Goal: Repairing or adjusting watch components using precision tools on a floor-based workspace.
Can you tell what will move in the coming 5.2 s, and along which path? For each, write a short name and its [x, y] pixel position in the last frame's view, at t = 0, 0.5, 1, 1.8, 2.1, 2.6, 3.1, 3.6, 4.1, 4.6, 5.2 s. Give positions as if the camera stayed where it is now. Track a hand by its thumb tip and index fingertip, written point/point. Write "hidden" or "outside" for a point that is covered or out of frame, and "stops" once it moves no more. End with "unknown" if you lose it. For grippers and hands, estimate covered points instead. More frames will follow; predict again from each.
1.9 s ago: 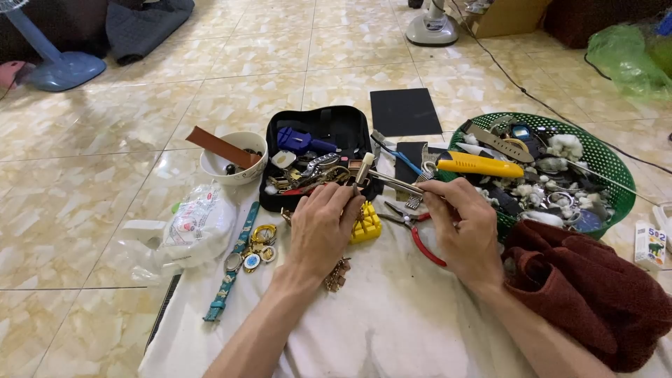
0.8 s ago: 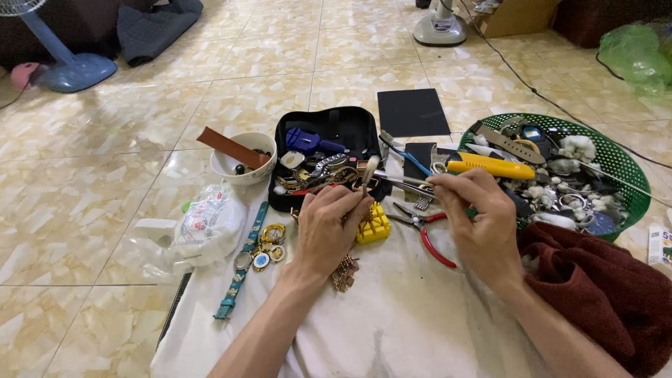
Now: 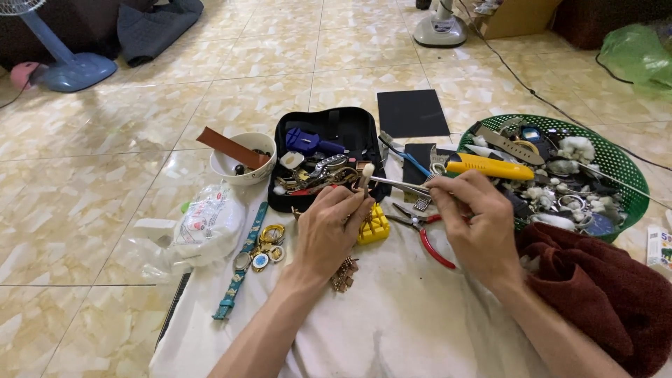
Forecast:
small metal watchmaker's hammer: [396, 183] [404, 180] [399, 184] [403, 172] [395, 181] [396, 181] [403, 176] [388, 198] [384, 212] [372, 207] [372, 207]
thin metal pin punch: [365, 193] [368, 196] [365, 196] [364, 197] [365, 197] [366, 198] [364, 198] [361, 201] [341, 186] stops
rose-gold metal link watch: [369, 219] [369, 220] [369, 219] [369, 219] [370, 219] [370, 220] [369, 220] [347, 218] [337, 211] [343, 204] [352, 205]
left hand: [368, 198]/[366, 207] [373, 200]/[367, 214] [369, 200]/[366, 210] [369, 201]/[367, 207] [370, 202]/[367, 208] [371, 203]/[366, 210] [369, 203]/[366, 212] [369, 206]/[366, 206] [355, 192]/[351, 199] [344, 188]/[342, 192] [354, 193]/[349, 197]
right hand: [432, 193]/[425, 187] [440, 187]/[431, 183] [438, 190]/[428, 187] [443, 180]/[432, 177] [434, 187]/[425, 184] [435, 190]/[425, 188] [442, 186]/[432, 184] [432, 209]/[408, 200] [371, 218]/[372, 209] [354, 235]/[357, 231] [356, 213]/[360, 194]

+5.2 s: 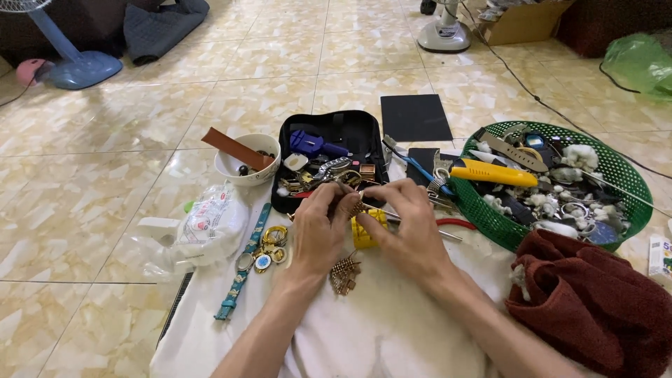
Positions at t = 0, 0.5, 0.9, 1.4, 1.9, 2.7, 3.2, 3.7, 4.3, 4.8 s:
thin metal pin punch: [342, 188] [339, 186] [332, 183] [338, 186] [335, 182] [349, 180] [354, 181] [360, 187] [366, 197] [360, 194]
rose-gold metal link watch: [356, 208] [354, 217] [346, 220] [353, 225] [357, 217] [362, 222] stops
left hand: [358, 196]/[353, 200] [350, 190]/[347, 197] [342, 186]/[338, 196] [347, 189]/[345, 196] [344, 185]/[338, 191] [359, 187]/[351, 189] [361, 188]/[353, 193] [363, 196]/[365, 182] [373, 205]/[369, 199] [364, 198]/[365, 198]
right hand: [359, 216]/[364, 197] [362, 223]/[362, 219] [356, 243]/[351, 239] [355, 235]/[360, 221] [367, 214]/[359, 207] [377, 221]/[369, 214] [377, 222]/[371, 217] stops

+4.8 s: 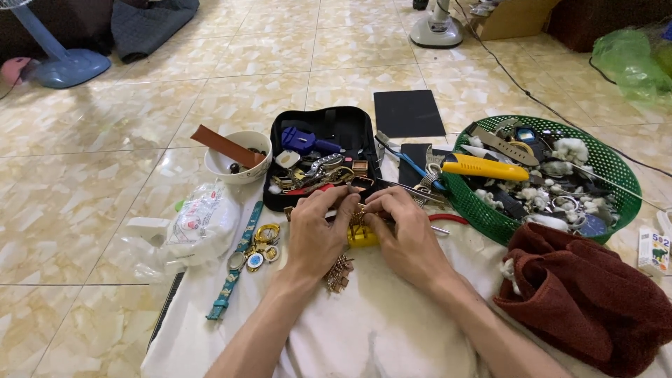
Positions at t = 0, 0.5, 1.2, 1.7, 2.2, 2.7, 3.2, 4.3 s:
small metal watchmaker's hammer: [437, 230] [437, 230] [437, 230] [437, 230] [437, 230] [437, 230] [437, 230] [393, 184]
thin metal pin punch: [352, 191] [354, 191] [353, 190] [358, 197] stops
left hand: [356, 195]/[357, 194] [361, 196]/[358, 194] [360, 196]/[356, 197] [364, 203]/[361, 203] [366, 202]/[361, 206] [365, 203]/[361, 207] [367, 204]/[362, 208] [365, 208]/[361, 209]
right hand: [367, 215]/[364, 216] [368, 215]/[364, 215] [368, 216]/[365, 216] [370, 217]/[365, 217] [370, 216]/[367, 216] [371, 215]/[366, 215] [371, 215]/[368, 215] [426, 200]/[417, 198]

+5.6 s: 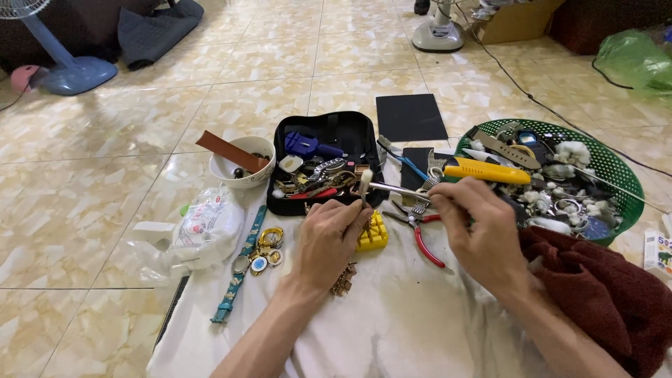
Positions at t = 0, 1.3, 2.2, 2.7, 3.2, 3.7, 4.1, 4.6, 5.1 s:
small metal watchmaker's hammer: [395, 189] [398, 189] [394, 192] [383, 217] [361, 207] stops
thin metal pin punch: [363, 205] [363, 205] [363, 205] [332, 189] [317, 186] [314, 185] [332, 191] [320, 189] [324, 189]
rose-gold metal link watch: [366, 226] [366, 227] [348, 223] [339, 212] [333, 207] [329, 206] [346, 213] [343, 219] [342, 221]
left hand: [370, 211]/[366, 218] [370, 212]/[367, 218] [370, 214]/[369, 213] [343, 195]/[343, 191] [326, 190]/[326, 187] [324, 194]/[321, 185] [347, 196]/[343, 194] [335, 188]/[333, 193] [339, 190]/[333, 196]
right hand: [434, 198]/[428, 197] [439, 195]/[431, 197] [431, 205]/[422, 204] [375, 222]/[372, 213] [360, 221]/[360, 220] [341, 258]/[343, 252] [356, 220]/[356, 219] [357, 223]/[359, 219] [355, 236]/[358, 217]

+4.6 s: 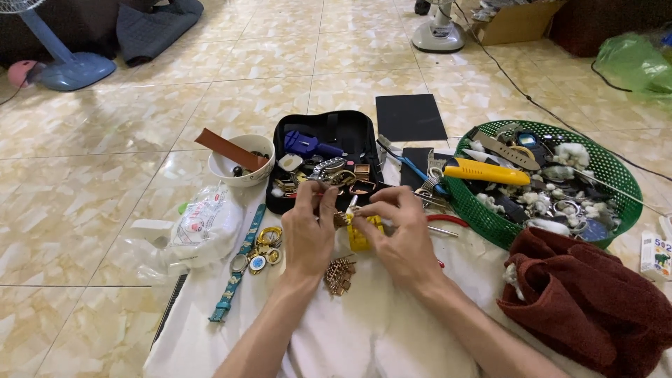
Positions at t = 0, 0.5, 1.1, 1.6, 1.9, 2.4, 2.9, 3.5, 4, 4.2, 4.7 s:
thin metal pin punch: [319, 188] [324, 189] [341, 191] [335, 193] [335, 194] [338, 195] [341, 198] [345, 200] [347, 202] stops
left hand: [334, 188]/[333, 192] [338, 190]/[333, 196] [359, 201]/[348, 205] [345, 200]/[346, 202] [349, 206]/[344, 193] [345, 203]/[345, 201] [348, 201]/[349, 206] [351, 202]/[350, 204] [356, 206]/[352, 207] [355, 207]/[353, 211] [352, 211]/[352, 213]
right hand: [356, 223]/[359, 218] [354, 236]/[357, 217] [354, 234]/[353, 214] [361, 223]/[357, 220] [363, 224]/[358, 222] [361, 221]/[354, 219] [360, 224]/[356, 222] [360, 223]/[357, 221] [363, 222]/[355, 220] [362, 222]/[356, 219] [412, 222]/[406, 214]

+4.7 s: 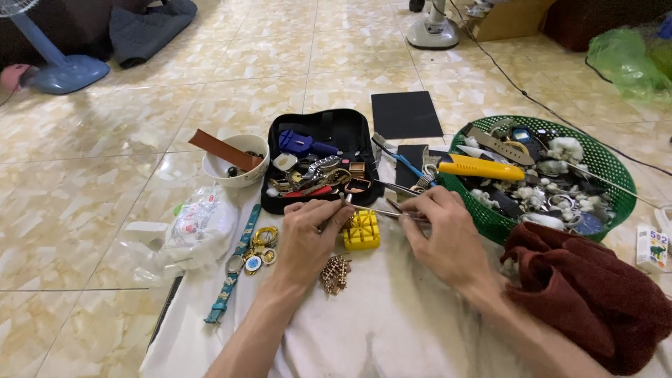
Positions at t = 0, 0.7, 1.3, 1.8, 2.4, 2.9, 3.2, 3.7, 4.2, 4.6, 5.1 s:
small metal watchmaker's hammer: [380, 212] [382, 203] [386, 184] [379, 186] [379, 186] [377, 185] [386, 171] [373, 185] [372, 191] [374, 186] [382, 170]
rose-gold metal link watch: [345, 225] [346, 228] [290, 211] stops
right hand: [408, 219]/[402, 211] [407, 212]/[405, 212] [419, 192]/[410, 186] [414, 196]/[405, 184] [418, 192]/[409, 183] [413, 188]/[403, 181] [424, 178]/[414, 170] [409, 192]/[397, 185] [407, 194]/[396, 187] [409, 189]/[400, 183] [420, 176]/[407, 173]

